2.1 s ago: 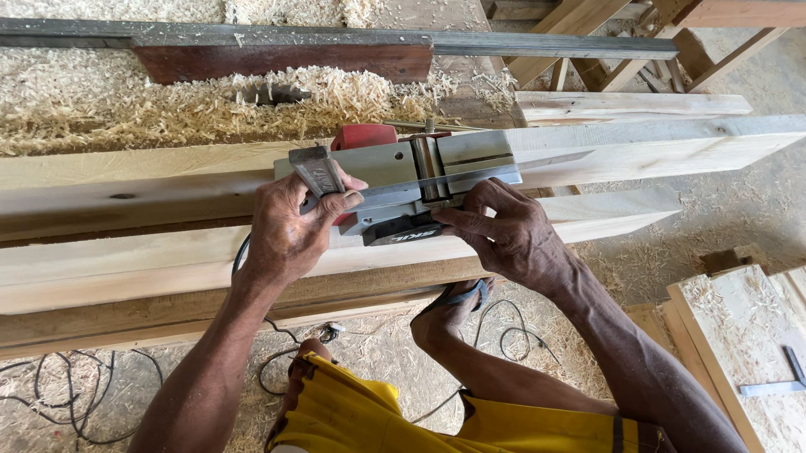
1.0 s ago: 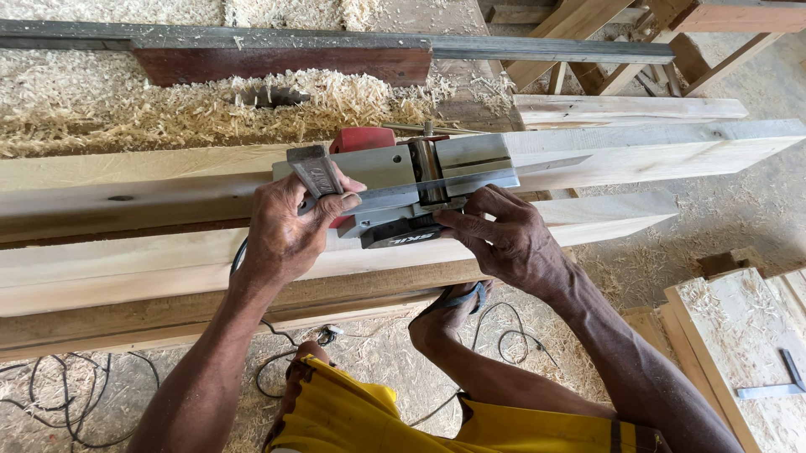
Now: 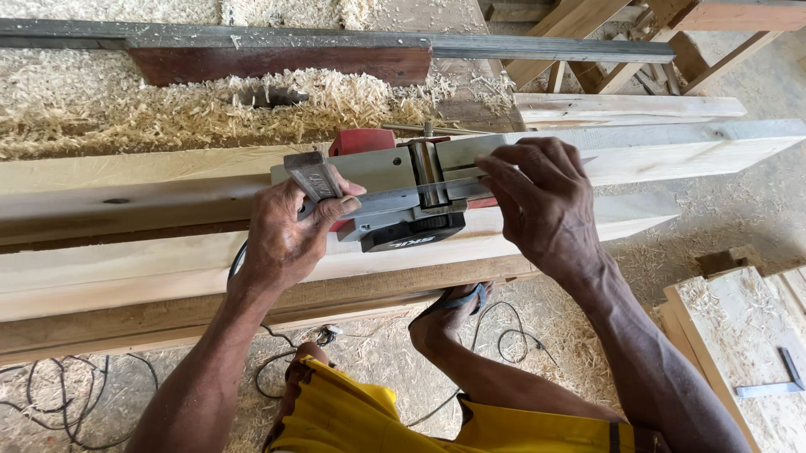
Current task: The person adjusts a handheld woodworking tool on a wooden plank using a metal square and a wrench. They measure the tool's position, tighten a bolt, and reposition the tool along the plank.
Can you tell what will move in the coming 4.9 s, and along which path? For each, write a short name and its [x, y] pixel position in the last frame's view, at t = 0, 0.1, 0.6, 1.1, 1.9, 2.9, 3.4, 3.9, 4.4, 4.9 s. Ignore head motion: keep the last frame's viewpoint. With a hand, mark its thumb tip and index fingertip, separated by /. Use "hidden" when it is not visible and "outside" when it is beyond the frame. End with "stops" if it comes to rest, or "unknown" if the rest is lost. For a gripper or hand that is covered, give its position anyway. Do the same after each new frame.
metal try square: [378, 196] [377, 197] [380, 194] [374, 145] stops
left hand: [348, 202]/[348, 193] [351, 203]/[349, 195] [348, 197]/[348, 193] [343, 151]/[339, 143] stops
right hand: [485, 179]/[483, 164] [487, 180]/[480, 175] [491, 172]/[479, 176] [445, 234]/[438, 221] [439, 241]/[436, 224] [438, 239]/[431, 225] [441, 237]/[432, 226] [439, 238]/[435, 226] [435, 238]/[436, 226] [440, 237]/[427, 226]

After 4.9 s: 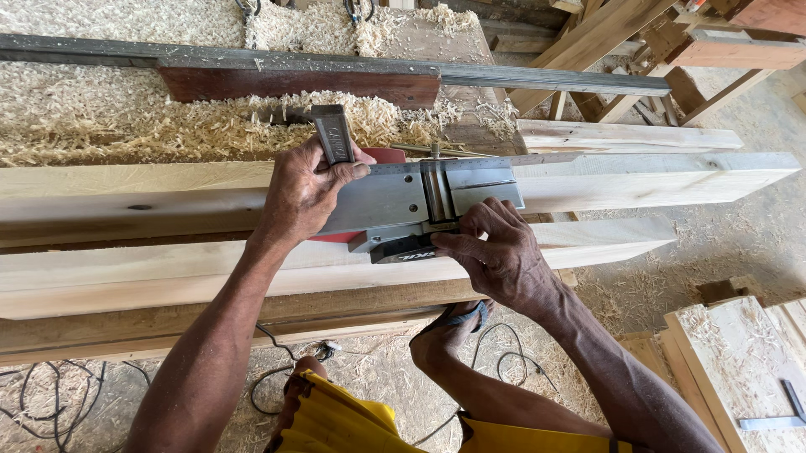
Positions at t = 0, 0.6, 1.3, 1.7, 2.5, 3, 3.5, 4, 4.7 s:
metal try square: [384, 169] [385, 168] [383, 169] [385, 168] [385, 168] [385, 168] [384, 168] [385, 168] [390, 209]
left hand: [362, 171]/[360, 164] [362, 169]/[362, 164] [362, 170]/[358, 164] [364, 169]/[360, 166] [362, 170]/[360, 164] [362, 169]/[360, 163] [363, 170]/[361, 164] [365, 171]/[362, 165] [366, 213]/[362, 204]
right hand: [448, 253]/[436, 242] [444, 254]/[441, 240] [485, 160]/[482, 159] [490, 163]/[489, 164] [446, 261]/[439, 242] [447, 257]/[438, 240] [447, 257]/[442, 240] stops

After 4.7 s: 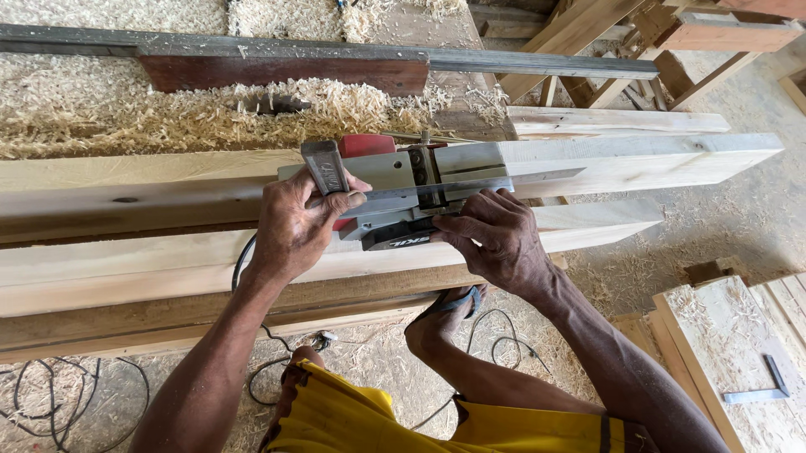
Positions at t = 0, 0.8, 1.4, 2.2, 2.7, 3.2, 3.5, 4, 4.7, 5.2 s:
metal try square: [382, 194] [382, 193] [383, 193] [376, 149] [374, 150] [375, 149] [375, 149] [372, 141] stops
left hand: [357, 198]/[353, 189] [359, 194]/[355, 185] [358, 197]/[358, 189] [349, 150]/[347, 143] [350, 149]/[349, 143] [352, 150]/[351, 145] [353, 150]/[350, 144] [345, 142]/[341, 134] stops
right hand: [440, 240]/[438, 224] [439, 239]/[431, 222] [440, 240]/[440, 223] [442, 237]/[440, 220] [448, 236]/[429, 221] [442, 236]/[436, 222] [449, 235]/[430, 221] [446, 224]/[438, 212] [455, 136]/[453, 133] [461, 123]/[461, 124]

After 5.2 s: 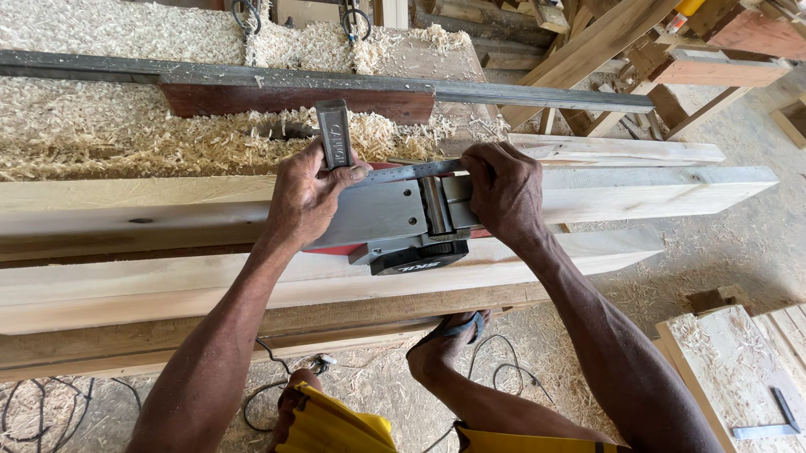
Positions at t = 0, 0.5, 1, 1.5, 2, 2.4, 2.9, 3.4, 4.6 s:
left hand: [359, 173]/[355, 164] [358, 173]/[355, 166] [363, 181]/[361, 175] stops
right hand: [468, 157]/[468, 158] [470, 158]/[469, 159] [475, 167]/[474, 164] [478, 169]/[477, 166] [477, 169]/[476, 168] [477, 169]/[476, 168] [440, 264]/[444, 246] [438, 274]/[438, 252] [439, 274]/[439, 252]

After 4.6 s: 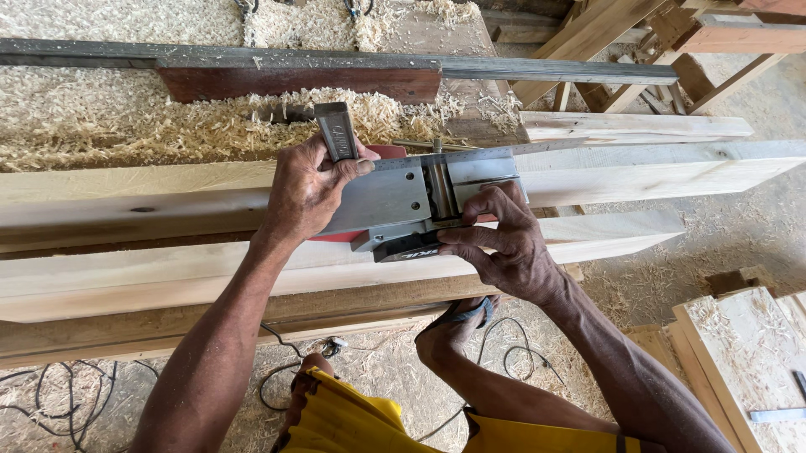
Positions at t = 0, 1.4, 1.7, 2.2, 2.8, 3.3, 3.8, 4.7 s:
metal try square: [388, 164] [219, 153] [213, 193] [213, 195] [186, 226] [223, 179] stops
metal T-handle socket wrench: [437, 146] [437, 146] [437, 146] [437, 146] [437, 146] [437, 146] [441, 120] [477, 145]
left hand: [368, 166]/[365, 161] [185, 149]/[174, 150] [166, 197]/[151, 197] [157, 226]/[144, 229] [137, 272]/[138, 285] [140, 279]/[127, 275] [461, 254]/[454, 226] [457, 259]/[462, 239]
right hand: [445, 259]/[445, 237] [523, 227]/[521, 217] [558, 289]/[554, 278] [569, 302]/[568, 296] [543, 110]/[537, 111] [458, 137]/[454, 132] [448, 117]/[435, 118] [487, 147]/[482, 138]

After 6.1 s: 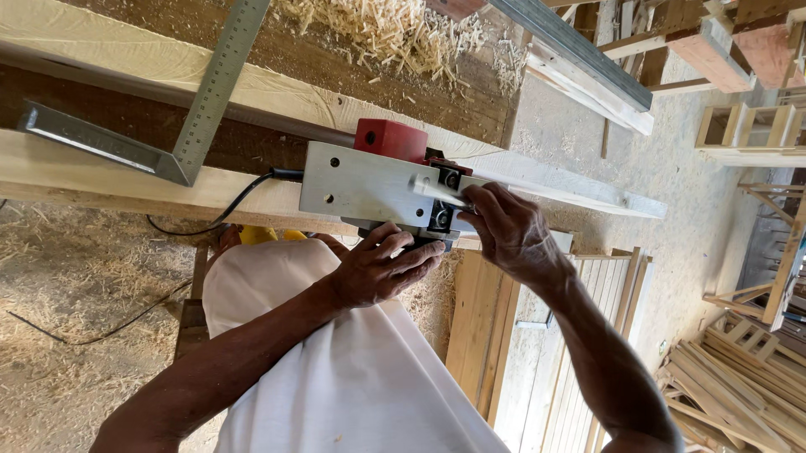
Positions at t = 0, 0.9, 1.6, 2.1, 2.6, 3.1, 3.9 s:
red and grey electric planer: [393, 186] [401, 195] [388, 197] [383, 198] [394, 192] [396, 194] [370, 201]
metal T-handle socket wrench: [460, 201] [463, 195] [452, 212] [444, 223] [438, 221] [430, 224] [460, 187]
left hand: [423, 267]/[437, 256] [413, 202]/[411, 167] [442, 158]/[442, 156] [439, 164]/[425, 181] [459, 163]/[449, 184] [460, 174]/[443, 188] [413, 173]/[441, 178]
right hand: [458, 212]/[459, 199] [449, 200]/[461, 212] [457, 233]/[450, 194] [439, 243]/[444, 212] [428, 259]/[438, 221] [401, 260]/[420, 232] [452, 203]/[462, 180]

